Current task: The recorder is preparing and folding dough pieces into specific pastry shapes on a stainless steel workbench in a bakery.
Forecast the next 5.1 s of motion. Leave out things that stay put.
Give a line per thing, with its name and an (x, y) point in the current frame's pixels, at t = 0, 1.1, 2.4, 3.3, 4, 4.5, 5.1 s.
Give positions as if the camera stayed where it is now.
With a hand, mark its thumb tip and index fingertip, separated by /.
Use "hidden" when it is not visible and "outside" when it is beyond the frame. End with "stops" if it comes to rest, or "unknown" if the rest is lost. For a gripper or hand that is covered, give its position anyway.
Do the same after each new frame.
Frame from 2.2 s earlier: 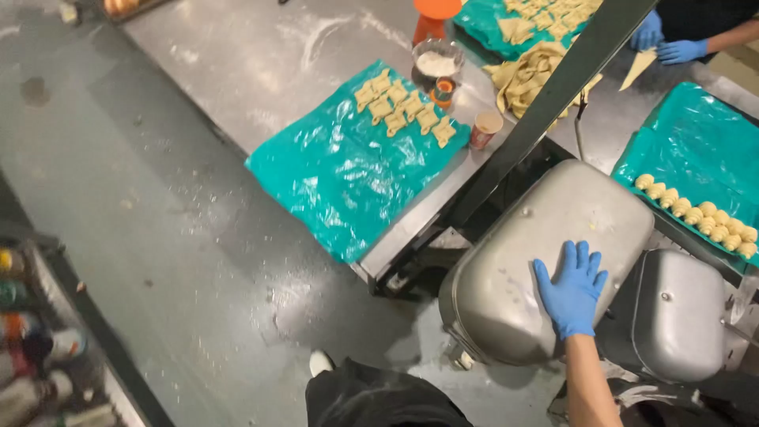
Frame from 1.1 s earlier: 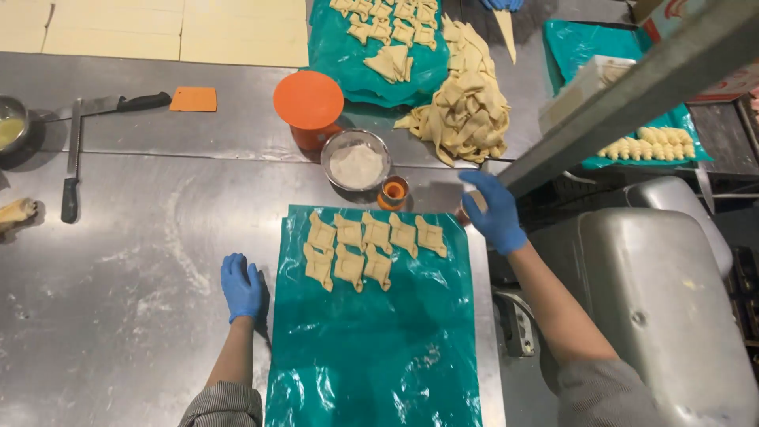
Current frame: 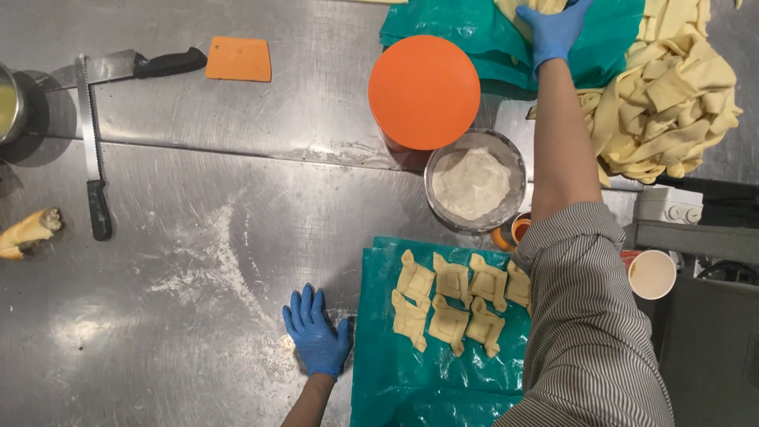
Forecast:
chef's knife with black handle: (128, 65) (128, 65) (128, 65) (128, 65) (128, 65) (131, 68) (226, 240)
stack of folded dough triangles: (529, 9) (338, 330) (128, 346) (152, 339) (97, 340) stops
single pastry dough piece: hidden hidden (160, 345) (183, 423) (148, 386) stops
left hand: (347, 317)/(318, 290) (297, 339)/(313, 321) (80, 363)/(92, 345) (153, 387)/(150, 351) (21, 386)/outside (55, 364)/(16, 355) (80, 362)/(44, 350)
right hand: (522, 4)/outside (323, 370)/(323, 356) (116, 390)/(127, 364) outside (113, 304)/(106, 291) (135, 78)/(121, 48) (208, 319)/(223, 294)

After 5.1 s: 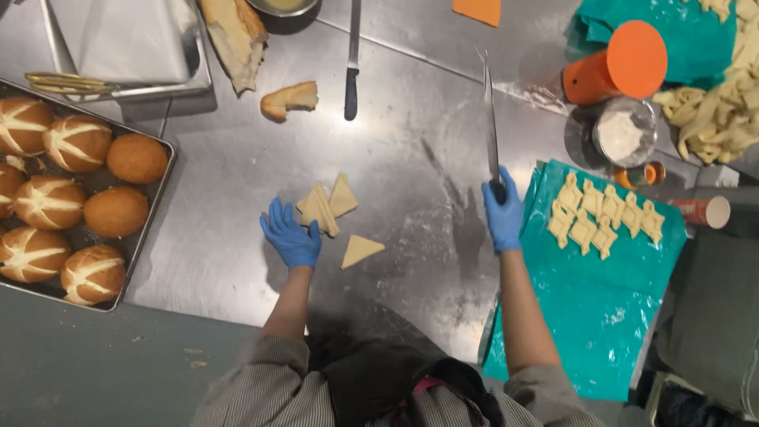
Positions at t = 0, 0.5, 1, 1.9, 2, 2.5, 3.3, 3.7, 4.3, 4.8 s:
chef's knife with black handle: (492, 133) (429, 298) (399, 312) (403, 298) (403, 299) (407, 298) (412, 297) (412, 295) stops
left hand: (316, 220)/(288, 204) (370, 278)/(353, 251) (363, 278)/(356, 264) (367, 274)/(368, 258) (367, 274)/(368, 257) (368, 273)/(369, 256) (368, 271)/(367, 255) (368, 271)/(368, 254) stops
right hand: (484, 186)/(499, 169) (435, 323)/(441, 312) (420, 323)/(425, 312) (425, 319)/(429, 309) (425, 318)/(430, 309) (427, 318)/(431, 308) stops

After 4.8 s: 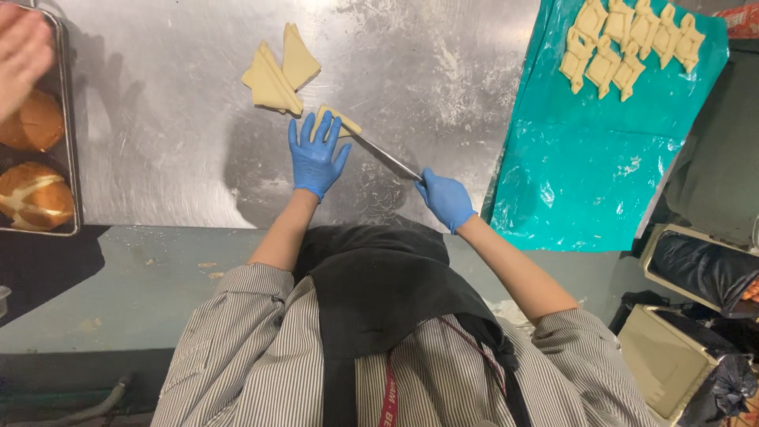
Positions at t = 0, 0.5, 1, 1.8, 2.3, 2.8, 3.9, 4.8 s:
chef's knife with black handle: (391, 158) (387, 160) (391, 168) (395, 167) (395, 170) (396, 166) (388, 194) (364, 210)
single pastry dough piece: (333, 121) (335, 129) (338, 134) (339, 137) (345, 139) (341, 134) (335, 160) (337, 158)
left hand: (348, 147)/(339, 120) (332, 140)/(314, 115) (331, 143)/(324, 120) (331, 147)/(324, 123) (342, 143)/(347, 123) (338, 127)/(346, 120) (323, 162)/(319, 145) (324, 171)/(318, 154)
right hand: (416, 185)/(425, 181) (416, 186)/(426, 181) (418, 189)/(426, 186) (422, 196)/(432, 194) (420, 195)/(430, 193) (422, 194)/(425, 183) (411, 231)/(415, 218) (388, 244)/(393, 233)

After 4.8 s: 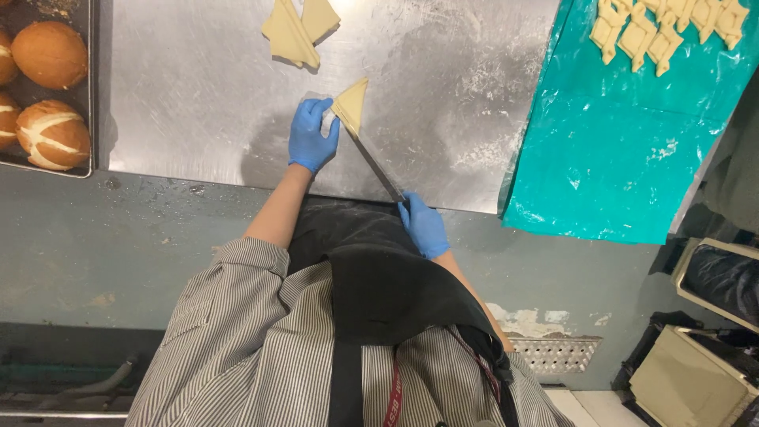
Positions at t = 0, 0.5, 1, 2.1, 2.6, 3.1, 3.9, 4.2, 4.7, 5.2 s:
chef's knife with black handle: (376, 167) (375, 164) (375, 164) (374, 157) (378, 158) (380, 160) (438, 16) outside outside outside
single pastry dough piece: (350, 106) (349, 103) (349, 102) (351, 103) (351, 101) (352, 104) (353, 97) (358, 105) (411, 99) (412, 135)
left hand: (336, 120)/(331, 99) (337, 118)/(330, 99) (336, 118)/(330, 98) (336, 131)/(347, 108) (327, 119)/(329, 93) (334, 125)/(333, 89) (356, 105)/(337, 86) (360, 106)/(349, 98) (396, 109)/(400, 103) (405, 133)/(409, 125)
right hand: (399, 204)/(405, 194) (401, 206)/(407, 196) (401, 205)/(407, 197) (402, 201)/(411, 200) (404, 199)/(413, 198) (406, 198)/(413, 194) (445, 83)/(458, 56) (485, 13)/outside (407, 123)/(413, 109) (419, 142)/(422, 131)

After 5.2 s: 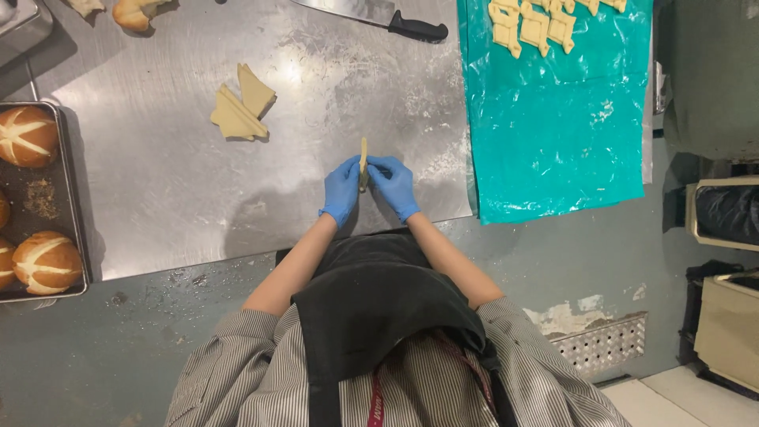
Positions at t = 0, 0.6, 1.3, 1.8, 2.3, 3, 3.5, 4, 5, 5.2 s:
left hand: (357, 163)/(359, 156) (360, 162)/(362, 156) (359, 163)/(356, 155) (351, 162)/(349, 157) (363, 160)/(357, 152) (359, 155)/(359, 150) (354, 184)/(362, 176) (358, 195)/(362, 185) (365, 154)/(359, 156) (365, 153)/(359, 154)
right hand: (370, 166)/(370, 157) (376, 168)/(375, 163) (375, 165)/(379, 149) (385, 167)/(388, 153) (378, 161)/(382, 153) (380, 153)/(382, 148) (378, 180)/(377, 176) (378, 191)/(372, 182) (374, 156)/(377, 153) (374, 155)/(378, 154)

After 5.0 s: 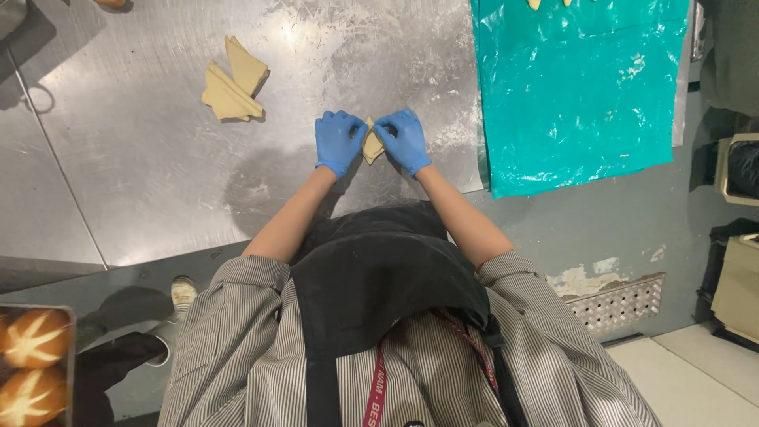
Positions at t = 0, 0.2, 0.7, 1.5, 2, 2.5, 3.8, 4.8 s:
single pastry dough piece: (372, 141) (372, 141) (371, 139) (368, 137) (371, 136) (371, 145) (380, 142) outside
left hand: (366, 127)/(361, 128) (366, 125)/(361, 126) (357, 157)/(360, 143) (363, 165)/(365, 153) (364, 170)/(369, 154) (360, 141)/(357, 135) (379, 134)/(369, 125) (471, 108)/(464, 101)
right hand: (376, 128)/(379, 125) (376, 127)/(381, 125) (375, 164)/(373, 155) (381, 165)/(376, 152) (385, 166)/(380, 152) (382, 141)/(386, 136) (399, 167)/(397, 148) outside

